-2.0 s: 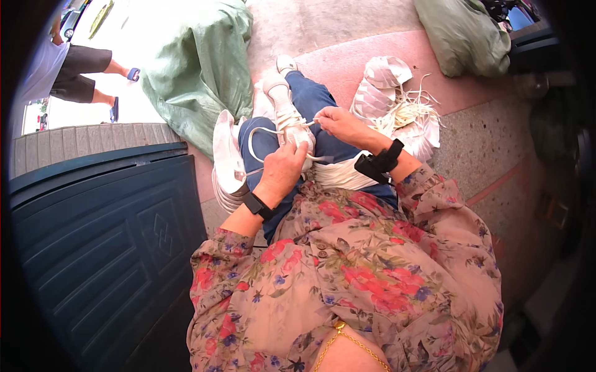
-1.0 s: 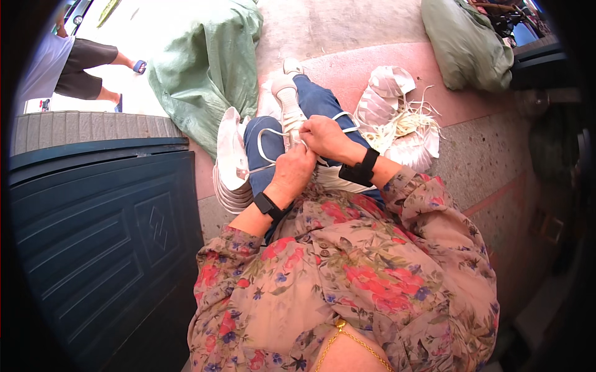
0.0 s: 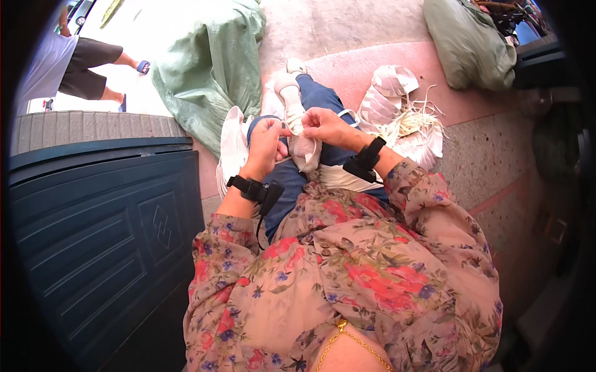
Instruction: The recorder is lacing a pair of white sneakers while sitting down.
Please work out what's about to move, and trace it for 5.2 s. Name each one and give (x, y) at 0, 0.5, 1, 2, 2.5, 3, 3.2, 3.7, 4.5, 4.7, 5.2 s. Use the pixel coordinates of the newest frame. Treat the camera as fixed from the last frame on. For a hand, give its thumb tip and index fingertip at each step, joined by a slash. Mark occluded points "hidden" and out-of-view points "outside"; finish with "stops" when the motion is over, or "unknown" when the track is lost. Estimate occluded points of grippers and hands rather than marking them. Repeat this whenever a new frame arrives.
white shoelace: (293, 128) (296, 131) (296, 130) (302, 131) (300, 132) (307, 129) (307, 129) (311, 129) (311, 129) (301, 129) (297, 124)
left hand: (278, 123)/(280, 124) (293, 132)/(296, 133) (291, 129)/(292, 132) (144, 187)/(146, 188) (272, 144)/(272, 136) (303, 144)/(306, 137) (301, 137)/(302, 132) (301, 126)/(301, 123) (304, 124)/(301, 120) (291, 135)/(289, 130) (296, 129)/(297, 124)
right hand: (305, 133)/(304, 126) (306, 132)/(307, 127) (318, 133)/(304, 127) (425, 134)/(419, 136) (330, 126)/(326, 118) (320, 137)/(318, 125) (318, 135)/(317, 123) (316, 137)/(320, 126) (316, 136)/(319, 127) (316, 135)/(319, 126) (303, 122)/(296, 117)

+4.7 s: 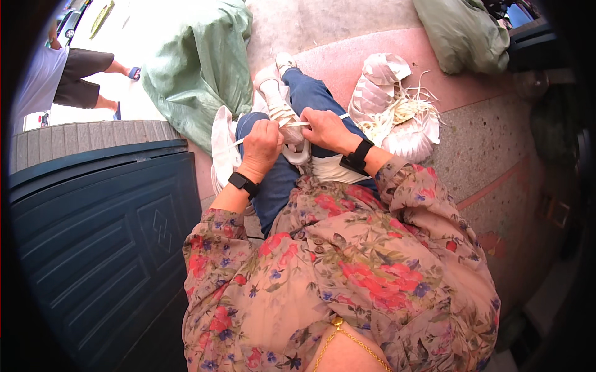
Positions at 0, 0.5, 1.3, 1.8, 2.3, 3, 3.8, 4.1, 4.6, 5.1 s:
left hand: (280, 131)/(277, 126) (284, 124)/(284, 120) (248, 154)/(248, 148) (271, 138)/(270, 136) (206, 118)/(214, 117) (261, 127)/(248, 113) (126, 111)/(132, 102) (165, 118)/(169, 110) (271, 131)/(270, 132) (279, 126)/(275, 129)
right hand: (305, 129)/(307, 120) (291, 117)/(284, 112) (293, 120)/(289, 113) (314, 125)/(309, 119) (334, 108)/(329, 104) (446, 40)/(438, 29) (312, 118)/(316, 121) (313, 121)/(314, 121) (312, 121)/(311, 121) (307, 118)/(312, 115)

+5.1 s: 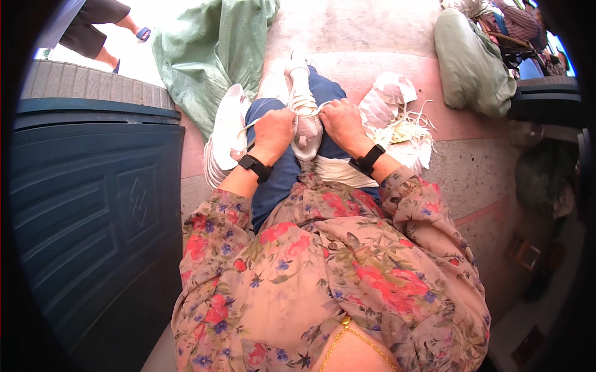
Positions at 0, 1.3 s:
left hand: (293, 117)/(288, 119) (278, 114)/(280, 92)
right hand: (322, 116)/(327, 114) (441, 50)/(430, 52)

